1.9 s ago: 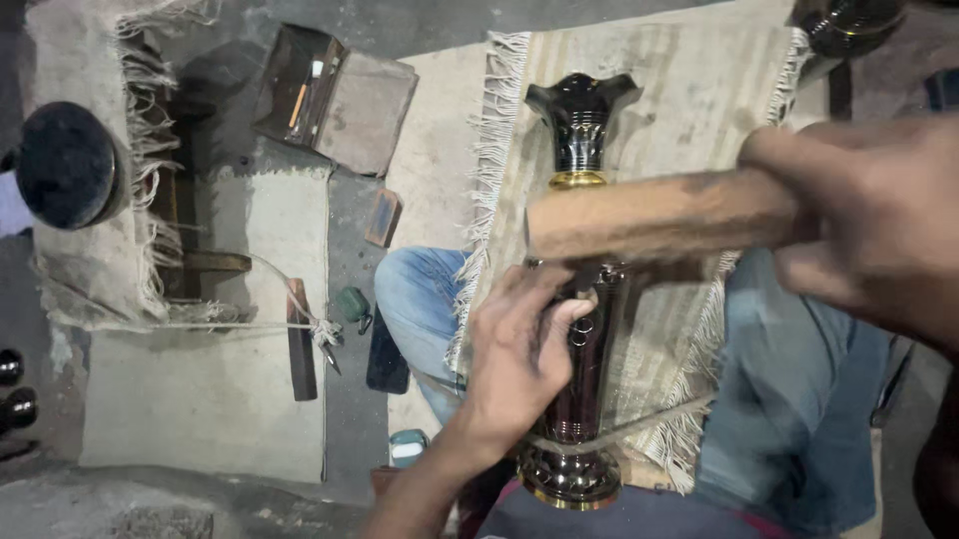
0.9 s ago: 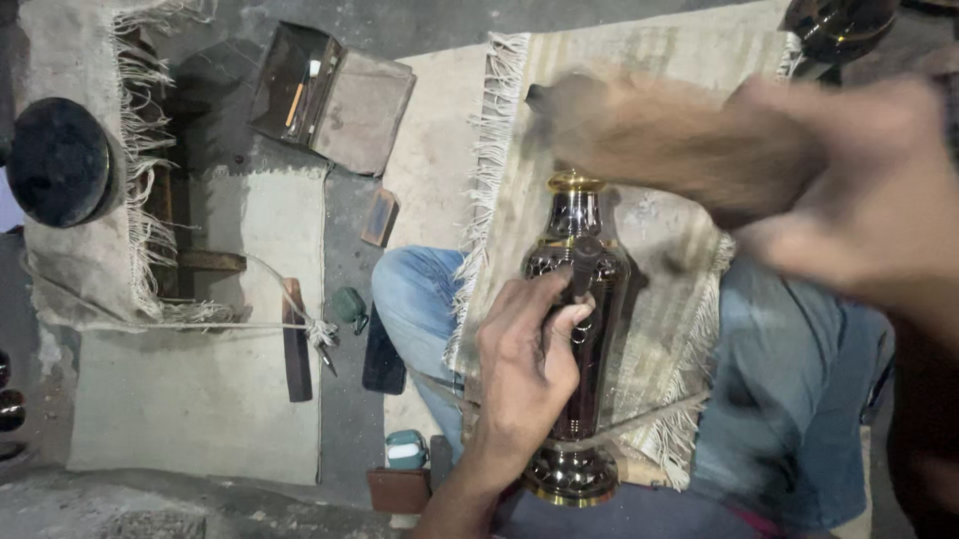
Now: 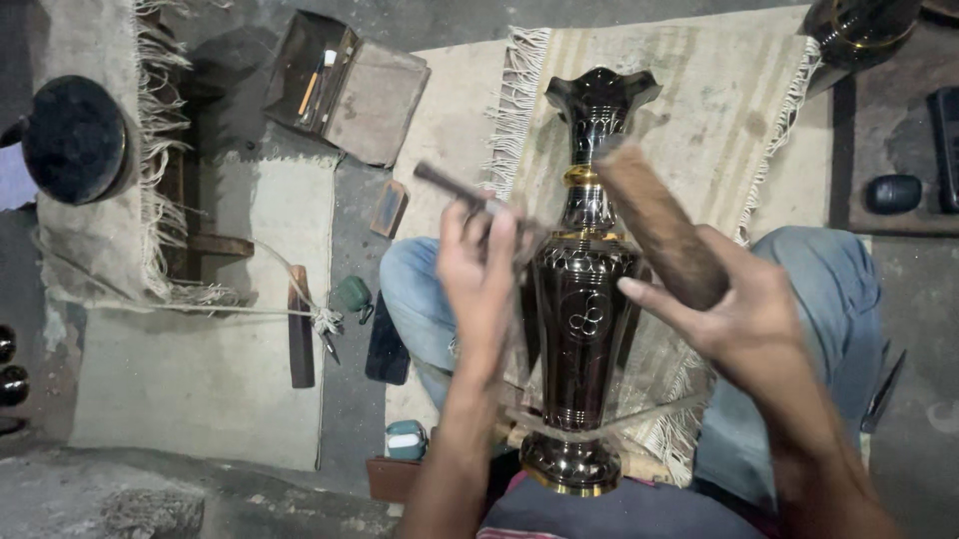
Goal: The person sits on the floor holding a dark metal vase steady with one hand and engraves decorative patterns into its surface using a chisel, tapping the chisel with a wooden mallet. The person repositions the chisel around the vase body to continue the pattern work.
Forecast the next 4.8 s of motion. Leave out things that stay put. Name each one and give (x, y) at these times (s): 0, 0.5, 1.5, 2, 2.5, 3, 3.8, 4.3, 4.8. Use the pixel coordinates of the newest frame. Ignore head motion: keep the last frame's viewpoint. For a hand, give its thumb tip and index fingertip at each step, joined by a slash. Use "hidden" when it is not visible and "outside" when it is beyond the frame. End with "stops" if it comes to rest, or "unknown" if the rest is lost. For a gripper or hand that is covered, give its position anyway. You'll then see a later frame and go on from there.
dark metal chisel: (468, 193) (479, 164) (475, 160) (480, 256) (534, 345) (537, 348) (591, 350) (644, 359) (648, 362)
wooden stick mallet: (670, 240) (656, 218) (641, 211) (732, 245) (682, 246) (616, 286) (708, 291) (859, 311) (831, 332)
left hand: (503, 220)/(492, 203) (522, 177)/(505, 159) (510, 171)/(498, 159) (520, 279)/(511, 267) (572, 358)/(549, 345) (578, 358)/(552, 350) (596, 361)/(591, 335) (612, 376)/(642, 339) (611, 374)/(637, 343)
right hand: (634, 297)/(660, 256) (623, 292)/(633, 242) (597, 282)/(632, 257) (672, 293)/(695, 254) (681, 305)/(710, 219) (654, 281)/(569, 234) (799, 289)/(728, 245) (869, 347)/(851, 299) (852, 347)/(835, 280)

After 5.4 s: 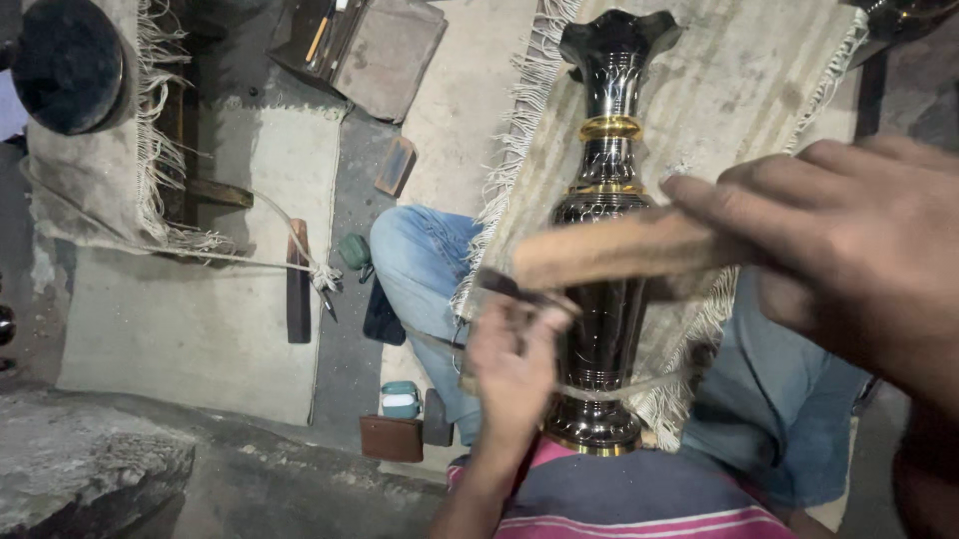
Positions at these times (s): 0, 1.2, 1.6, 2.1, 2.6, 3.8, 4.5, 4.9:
dark metal chisel: (520, 293) (556, 273) (621, 297) (641, 319) (644, 332) (531, 287) (511, 316) (505, 324)
wooden stick mallet: (674, 240) (781, 242) (788, 253) (822, 283) (820, 329) (591, 172) (551, 211) (489, 237)
left hand: (559, 310)/(549, 293) (562, 320)/(562, 269) (584, 331)/(608, 281) (575, 322)/(637, 298) (565, 318)/(641, 307) (542, 317)/(535, 304) (541, 328)/(527, 319) (544, 338)/(522, 327)
right hand: (762, 262)/(690, 177) (697, 248)/(724, 196) (767, 303)/(795, 237) (819, 308)/(851, 262) (803, 317)/(833, 256) (701, 222)/(613, 121) (644, 221)/(532, 110) (599, 238)/(470, 174)

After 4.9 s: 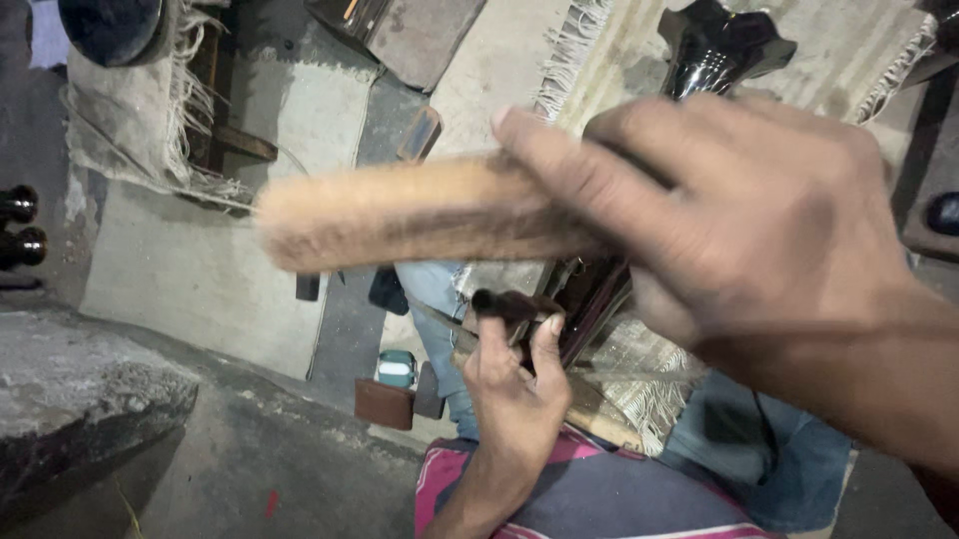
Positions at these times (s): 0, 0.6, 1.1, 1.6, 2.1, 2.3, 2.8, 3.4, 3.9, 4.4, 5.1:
dark metal chisel: (514, 307) hidden hidden (458, 321) (599, 406) (556, 415) (494, 387) (490, 374) (466, 314) (460, 295) (495, 293)
wooden stick mallet: (509, 207) (565, 282) (648, 281) (802, 285) (807, 462) stops
left hand: (551, 325)/(530, 312) (549, 334)/(532, 313) (551, 342)/(543, 322) (512, 324)/(497, 308) (643, 396)/(649, 385) (593, 388)/(599, 371) (530, 360)/(534, 346) (528, 350)/(530, 334) (480, 328)/(486, 304) (491, 312)/(469, 284) (529, 315)/(503, 286)
right hand: (622, 227)/(499, 144) (621, 279)/(523, 236) (639, 272)/(516, 204) (793, 336)/(830, 250) (737, 433)/(776, 421) (735, 428)/(774, 416) (737, 421)/(773, 410) (757, 415)/(790, 404) (815, 433)/(851, 422) (656, 469)/(672, 434) (854, 403)/(920, 395)

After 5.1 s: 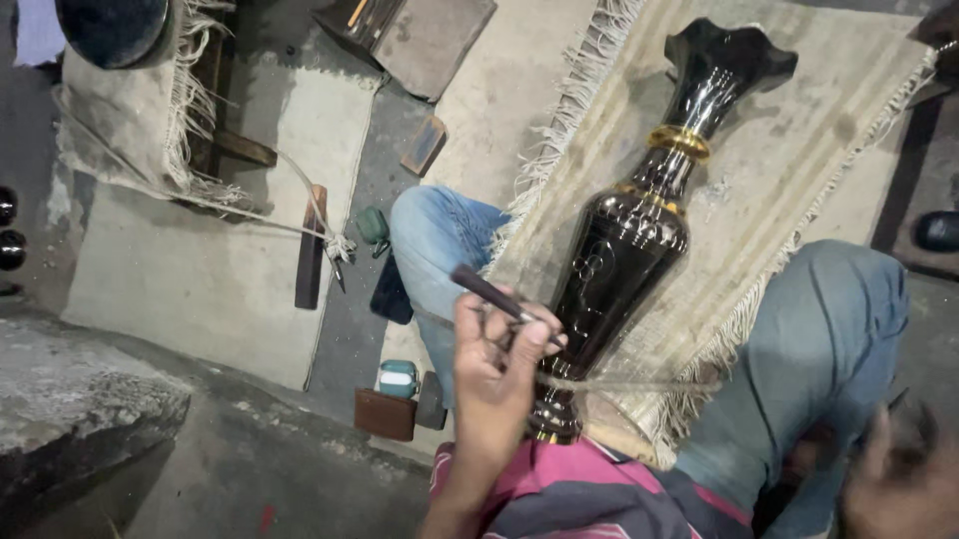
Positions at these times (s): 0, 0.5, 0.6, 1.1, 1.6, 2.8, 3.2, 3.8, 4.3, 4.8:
dark metal chisel: (502, 302) (513, 309) (515, 313) (509, 323) (508, 324) (545, 314) (575, 318) (593, 325) (610, 317) (650, 310)
wooden stick mallet: (805, 457) (802, 460) (808, 461) (873, 345) (636, 181) (636, 237) (688, 242) (740, 277) (773, 305) (918, 312)
left hand: (537, 324)/(509, 296) (557, 322)/(521, 298) (561, 324)/(526, 308) (563, 327)/(527, 321) (566, 325)/(530, 323) (570, 325)/(554, 317) (580, 328)/(571, 319) (580, 341)/(590, 306) (585, 343)/(607, 298) (596, 350)/(633, 300)
right hand: (847, 409)/(908, 402) (777, 414)/(808, 429) (783, 419)/(817, 429) (817, 370)/(868, 340) (700, 199)/(597, 139) (706, 223)/(620, 178) (808, 258)/(703, 194) (773, 288)/(746, 243) (848, 350)/(824, 296) (848, 355)/(833, 295)

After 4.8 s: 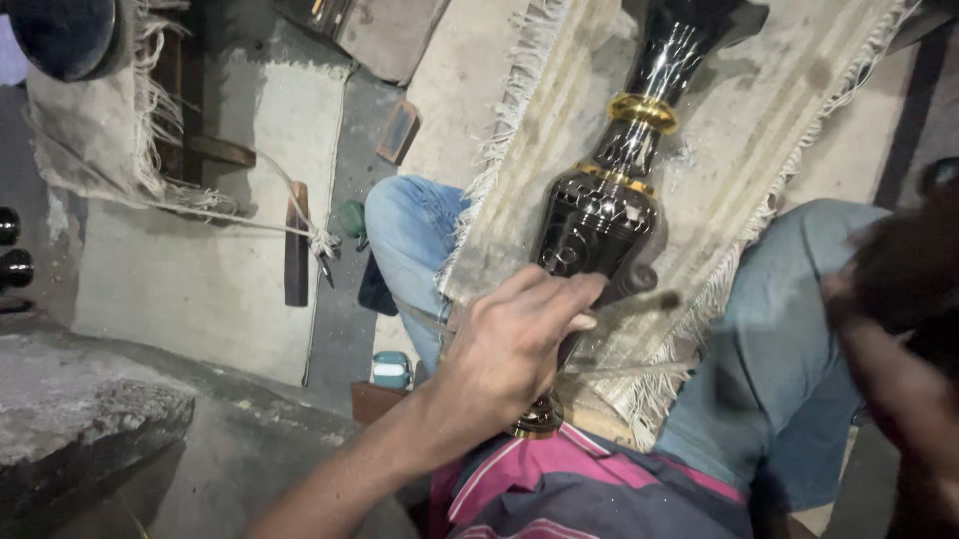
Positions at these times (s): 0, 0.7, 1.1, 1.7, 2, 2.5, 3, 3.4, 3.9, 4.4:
dark metal chisel: (622, 286) (588, 279) (488, 328) (512, 298) (498, 305) (528, 321) (515, 311) (518, 312) (536, 307) (561, 303)
wooden stick mallet: (907, 269) (768, 264) (803, 47) (860, 120) (839, 177) (581, 233) (468, 216) (506, 242) (636, 230) (767, 161)
left hand: (570, 331)/(602, 277) (550, 309)/(565, 274) (533, 332)/(516, 312) (553, 322)/(533, 298) (547, 319)/(518, 304) (554, 321)/(523, 301) (561, 321)/(537, 306) (561, 322)/(535, 312) (558, 318)/(548, 309) (563, 330)/(563, 313)
right hand: (845, 318)/(824, 255) (804, 335)/(809, 234) (736, 1)/outside (774, 134)/(863, 88) (734, 225)/(817, 151) (611, 291)/(496, 225) (531, 228)/(380, 150) (644, 252)/(528, 177) (772, 236)/(635, 177) (795, 236)/(696, 203)

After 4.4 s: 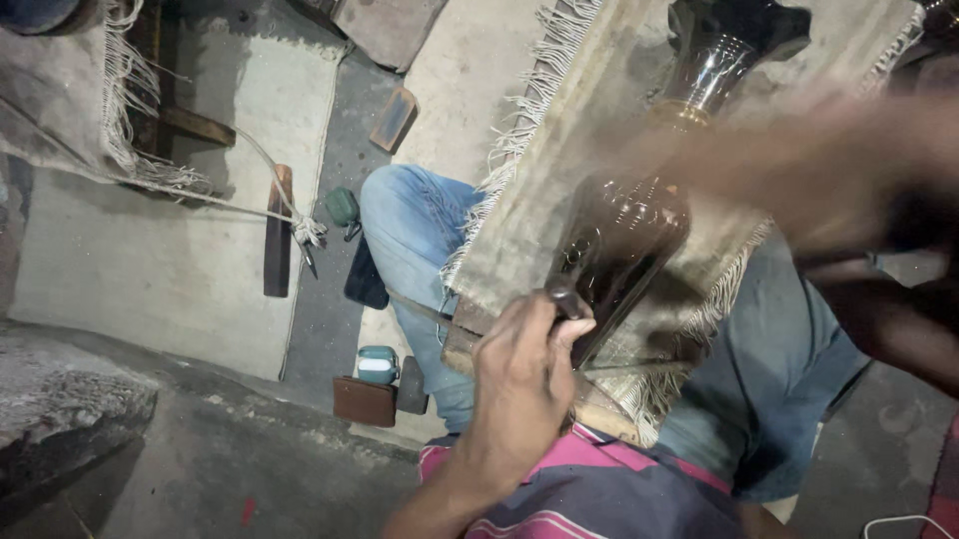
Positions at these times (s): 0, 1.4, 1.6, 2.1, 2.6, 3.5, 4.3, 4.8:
dark metal chisel: (568, 301) (677, 374) (675, 385) (637, 284) (600, 282) (613, 301) (575, 302) (541, 320)
wooden stick mallet: (779, 172) (854, 421) (832, 428) (855, 414) (859, 308) (883, 244) (824, 193) (650, 256)
left hand: (568, 328)/(570, 311) (618, 359)/(670, 355) (613, 356)/(674, 364) (602, 319)/(631, 277) (582, 318)/(590, 279) (568, 325)/(595, 292) (560, 329)/(569, 315) (554, 332)/(550, 326)
right hand: (797, 245)/(711, 208) (782, 410)/(856, 388) (763, 406)/(798, 404) (758, 416)/(846, 380) (783, 331)/(848, 274) (791, 277)/(799, 234) (761, 290)/(749, 196) (747, 279)/(636, 196)

